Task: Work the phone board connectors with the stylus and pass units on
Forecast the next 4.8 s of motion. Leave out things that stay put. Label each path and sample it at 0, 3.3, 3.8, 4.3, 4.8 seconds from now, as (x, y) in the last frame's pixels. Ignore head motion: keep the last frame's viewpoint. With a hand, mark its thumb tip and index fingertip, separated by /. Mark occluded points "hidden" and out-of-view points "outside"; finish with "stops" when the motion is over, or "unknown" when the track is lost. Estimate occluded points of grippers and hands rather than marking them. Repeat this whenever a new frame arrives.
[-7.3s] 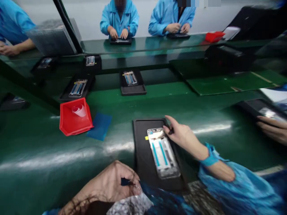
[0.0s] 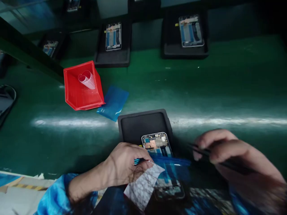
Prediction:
black stylus tweezers: (222, 160) (213, 151) (180, 170) stops
right hand: (241, 177)/(207, 163) (186, 150)/(198, 153) (185, 169)/(173, 169) (182, 176)/(179, 186) (179, 182)/(176, 186)

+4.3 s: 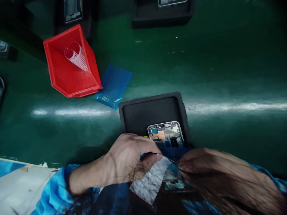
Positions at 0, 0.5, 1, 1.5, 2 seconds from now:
black stylus tweezers: (197, 170) (198, 170) (197, 170) (237, 129) (238, 131)
right hand: (201, 179)/(197, 190) (194, 182)/(191, 188) (197, 182)/(196, 187) (188, 127)/(205, 131) (186, 126)/(200, 131)

